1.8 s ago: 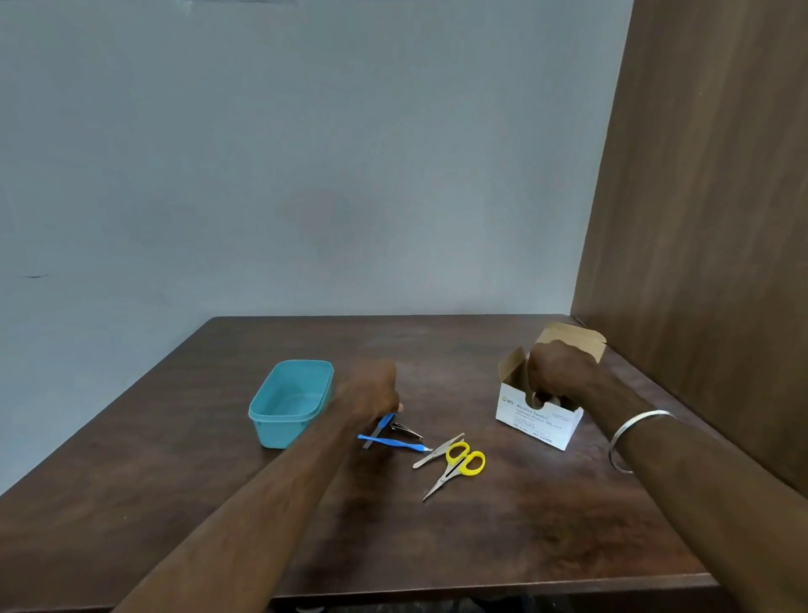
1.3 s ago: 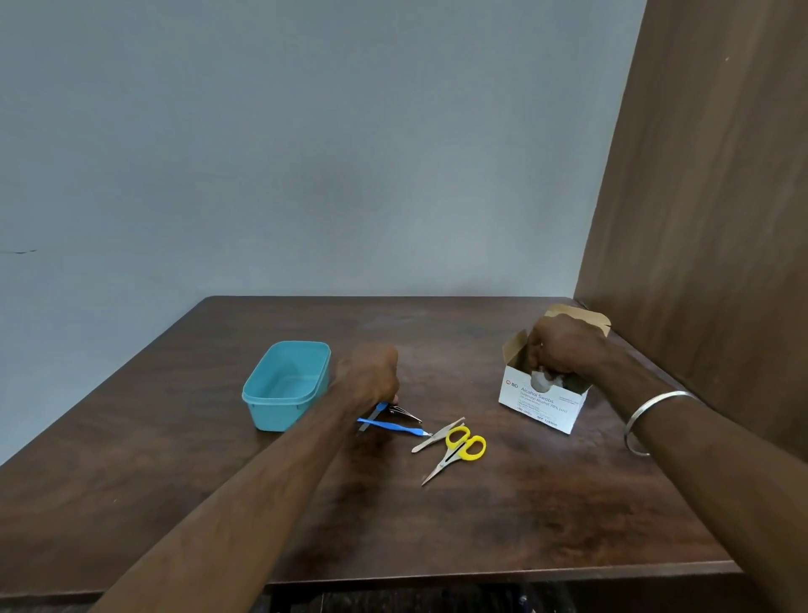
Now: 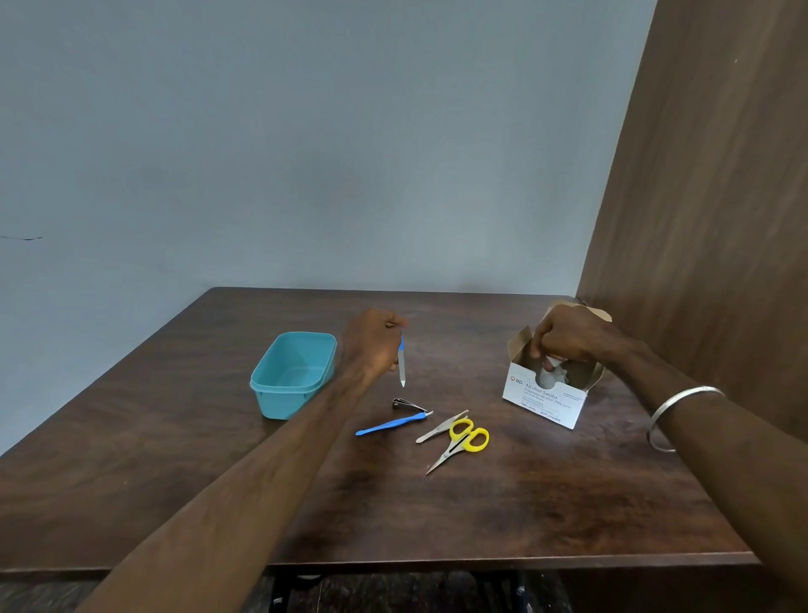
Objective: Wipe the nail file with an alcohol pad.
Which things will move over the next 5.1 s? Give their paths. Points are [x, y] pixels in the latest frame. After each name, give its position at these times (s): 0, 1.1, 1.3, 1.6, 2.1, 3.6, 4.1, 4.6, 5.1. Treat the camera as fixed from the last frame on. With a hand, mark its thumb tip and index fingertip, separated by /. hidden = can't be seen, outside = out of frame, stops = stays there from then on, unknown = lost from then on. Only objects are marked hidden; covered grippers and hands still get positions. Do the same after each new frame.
nail file with blue handle: [401, 358] [399, 352] [404, 357] [411, 358] [428, 343] [427, 338] [428, 338] [423, 338] [417, 337]
small white alcohol pad: hidden [413, 348] [408, 349] [415, 349] [439, 328] [432, 334] [433, 336] [432, 331] [438, 325]
left hand: [385, 331]/[407, 324] [398, 324]/[386, 302] [407, 328]/[397, 305] [411, 331]/[406, 308] [429, 358]/[429, 329] [419, 345]/[421, 336] [419, 345]/[425, 336] [410, 340]/[423, 337] [406, 341]/[418, 339]
right hand: [549, 351]/[537, 363] [412, 350]/[413, 344] [409, 352]/[411, 346] [410, 354]/[421, 338] [437, 328]/[435, 324] [431, 338]/[438, 325] [428, 340]/[437, 326] [430, 335]/[435, 321] [438, 327]/[424, 328]

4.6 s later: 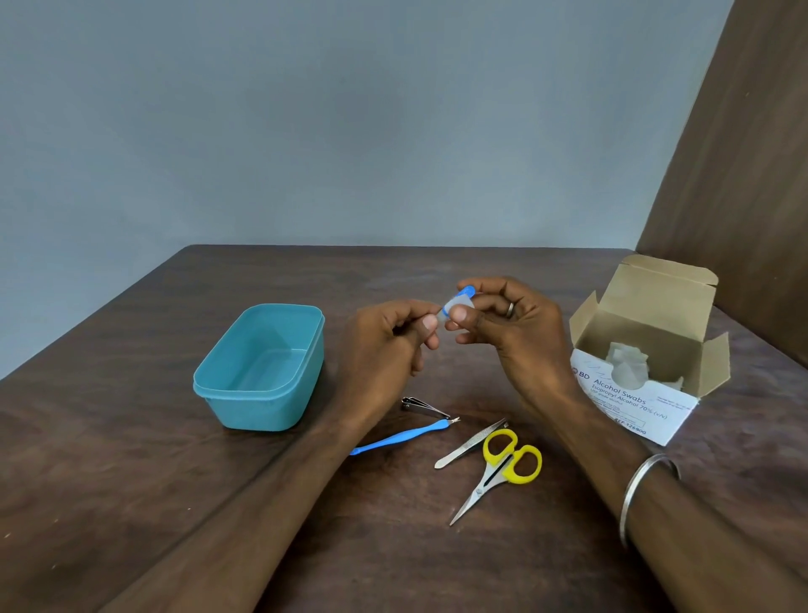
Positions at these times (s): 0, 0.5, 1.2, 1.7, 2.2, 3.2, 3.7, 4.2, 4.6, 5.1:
nail file with blue handle: [446, 313] [437, 314] [443, 330] [437, 324] [422, 311] [433, 314] [445, 317] [441, 318] [418, 322] [431, 326]
small white alcohol pad: [458, 303] [469, 295] [448, 329] [446, 324] [446, 329] [456, 297] [463, 297] [466, 292] [459, 299] [439, 327]
left hand: [426, 316]/[446, 313] [421, 317]/[437, 314] [419, 314]/[434, 309] [416, 311]/[429, 292] [419, 305]/[395, 267] [433, 320]/[433, 289] [440, 326]/[444, 289] [436, 326]/[441, 297] [416, 324]/[423, 302] [426, 328]/[435, 308]
right hand: [455, 309]/[462, 288] [468, 299]/[448, 300] [448, 331]/[441, 335] [448, 327]/[439, 326] [441, 331]/[429, 322] [469, 323]/[449, 297] [463, 304]/[455, 302] [468, 298]/[460, 295] [464, 304]/[462, 292] [442, 327]/[441, 320]

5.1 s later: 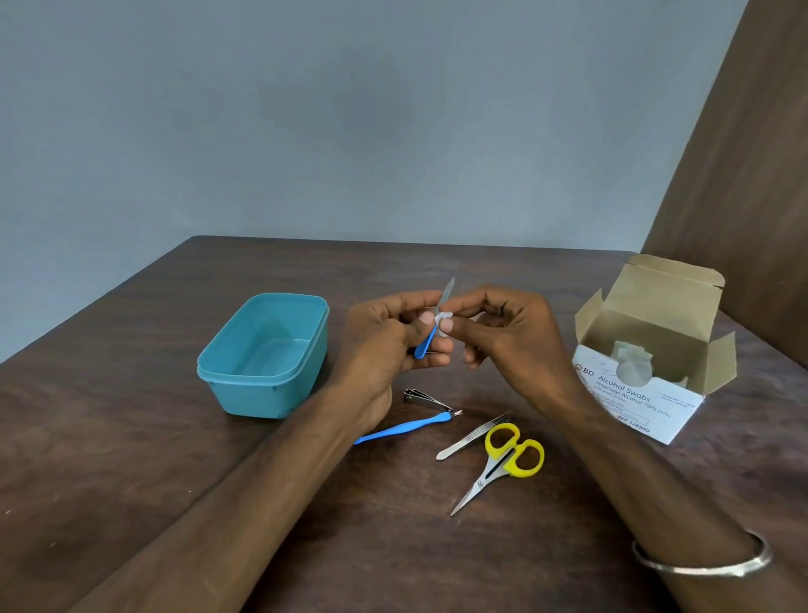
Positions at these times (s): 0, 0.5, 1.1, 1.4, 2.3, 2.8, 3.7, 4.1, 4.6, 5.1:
small white alcohol pad: [443, 320] [451, 312] [459, 304] [463, 302] [478, 286] [442, 324] [456, 304] [473, 289] [469, 289] [444, 316]
left hand: [430, 320]/[439, 300] [437, 320]/[446, 300] [438, 322]/[450, 302] [436, 324]/[448, 304] [443, 317]/[456, 304] [428, 319]/[442, 304] [436, 319]/[454, 305] [440, 321]/[457, 312] [433, 302]/[437, 303] [426, 295]/[426, 287]
right hand: [446, 319]/[445, 312] [456, 310]/[455, 303] [462, 302]/[463, 294] [465, 300]/[466, 291] [479, 288]/[481, 276] [443, 324]/[441, 315] [459, 302]/[460, 292] [475, 292]/[475, 281] [472, 291]/[472, 277] [451, 314]/[445, 298]

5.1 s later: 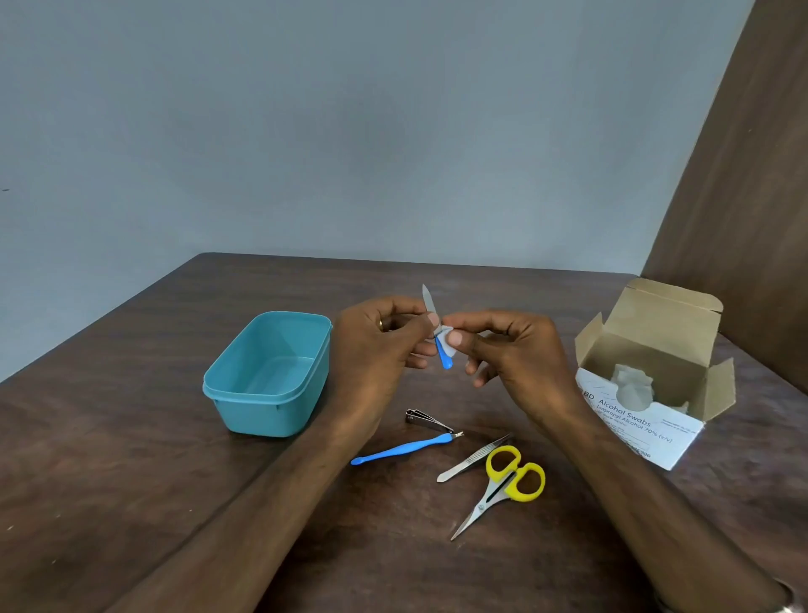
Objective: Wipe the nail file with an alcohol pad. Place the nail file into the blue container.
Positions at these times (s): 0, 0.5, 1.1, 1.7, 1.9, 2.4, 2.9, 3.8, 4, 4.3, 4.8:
nail file with blue handle: [437, 326] [434, 323] [445, 327] [450, 337] [455, 338] [439, 324] [429, 332] [404, 311] [393, 298] [296, 310] hidden
small white alcohol pad: [446, 337] [444, 350] [475, 312] [450, 323] [459, 317] [474, 313] [448, 362] [448, 344] [439, 353] [442, 354] [446, 355]
left hand: [429, 316]/[429, 309] [427, 314]/[426, 310] [431, 333]/[431, 320] [453, 352]/[449, 344] [455, 355]/[455, 347] [431, 327]/[431, 299] [434, 319]/[419, 282] [403, 292]/[394, 256] [395, 275]/[375, 235] [312, 271]/[311, 255] [295, 348]/[303, 348]
right hand: [453, 335]/[447, 320] [448, 342]/[444, 330] [476, 312]/[485, 284] [460, 322]/[463, 312] [467, 314]/[477, 297] [475, 312]/[488, 283] [446, 355]/[452, 305] [449, 339]/[448, 314] [443, 349]/[434, 337] [433, 356]/[438, 349] [465, 356]/[446, 357]

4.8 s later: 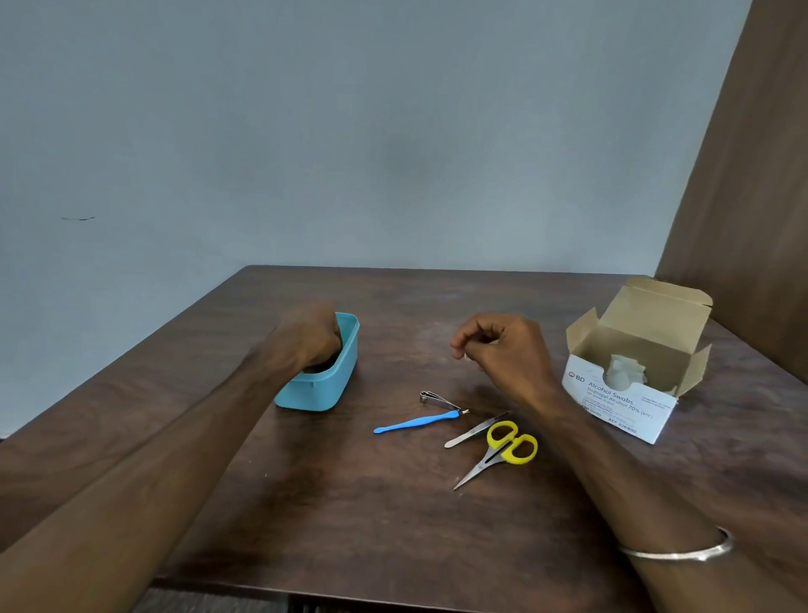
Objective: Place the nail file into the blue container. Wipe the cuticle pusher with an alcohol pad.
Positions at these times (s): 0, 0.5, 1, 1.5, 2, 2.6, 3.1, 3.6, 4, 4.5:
small white alcohol pad: [454, 345] [458, 346] [461, 337] [477, 308] [462, 310] [467, 314] [467, 317] [467, 308] [460, 314] [474, 306]
blue cuticle pusher: [420, 421] [420, 421] [444, 420] [452, 321] [445, 327] [449, 334] [448, 338] [448, 336] [444, 332] [456, 330]
left hand: [328, 341]/[334, 343] [405, 337]/[405, 333] [440, 416]/[436, 408] [453, 325]/[461, 312] [444, 331]/[450, 315] [447, 338]/[451, 319] [447, 341]/[451, 320] [445, 339]/[452, 322] [441, 335]/[452, 316] [453, 336]/[459, 315]
right hand: [471, 346]/[452, 346] [457, 348]/[455, 332] [463, 336]/[465, 324] [483, 306]/[479, 305] [479, 328]/[465, 307] [468, 321]/[462, 315] [468, 321]/[462, 317] [470, 317]/[467, 309] [461, 322]/[458, 316] [471, 310]/[460, 304]

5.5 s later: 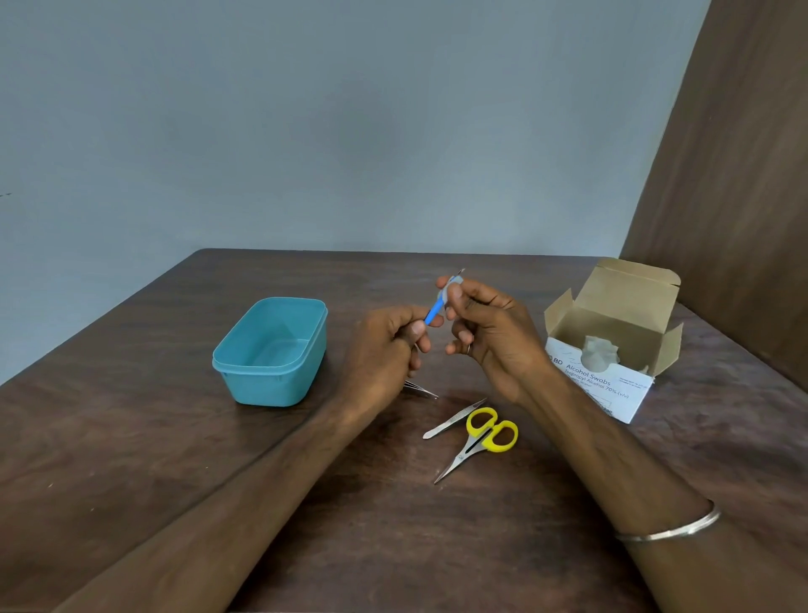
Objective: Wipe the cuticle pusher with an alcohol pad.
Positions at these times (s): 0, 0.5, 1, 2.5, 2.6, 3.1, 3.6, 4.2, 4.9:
small white alcohol pad: [452, 286] [432, 302] [416, 316] [471, 266] [471, 263] [471, 262] [453, 281] [452, 278] [470, 268]
blue cuticle pusher: [433, 312] [430, 307] [416, 320] [427, 294] [430, 300] [437, 300] stops
left hand: [414, 321]/[443, 321] [413, 306]/[422, 291] [417, 289]/[416, 289] [405, 301]/[412, 303] [411, 308]/[420, 313] [423, 310]/[432, 317] [417, 309]/[435, 319] [433, 317]/[428, 311] [437, 314]/[434, 312]
right hand: [448, 290]/[434, 285] [431, 305]/[416, 305] [415, 320]/[403, 324] [471, 273]/[464, 262] [471, 271]/[462, 260] [471, 271]/[460, 260] [451, 286]/[439, 282] [450, 287]/[438, 283] [467, 274]/[455, 276]

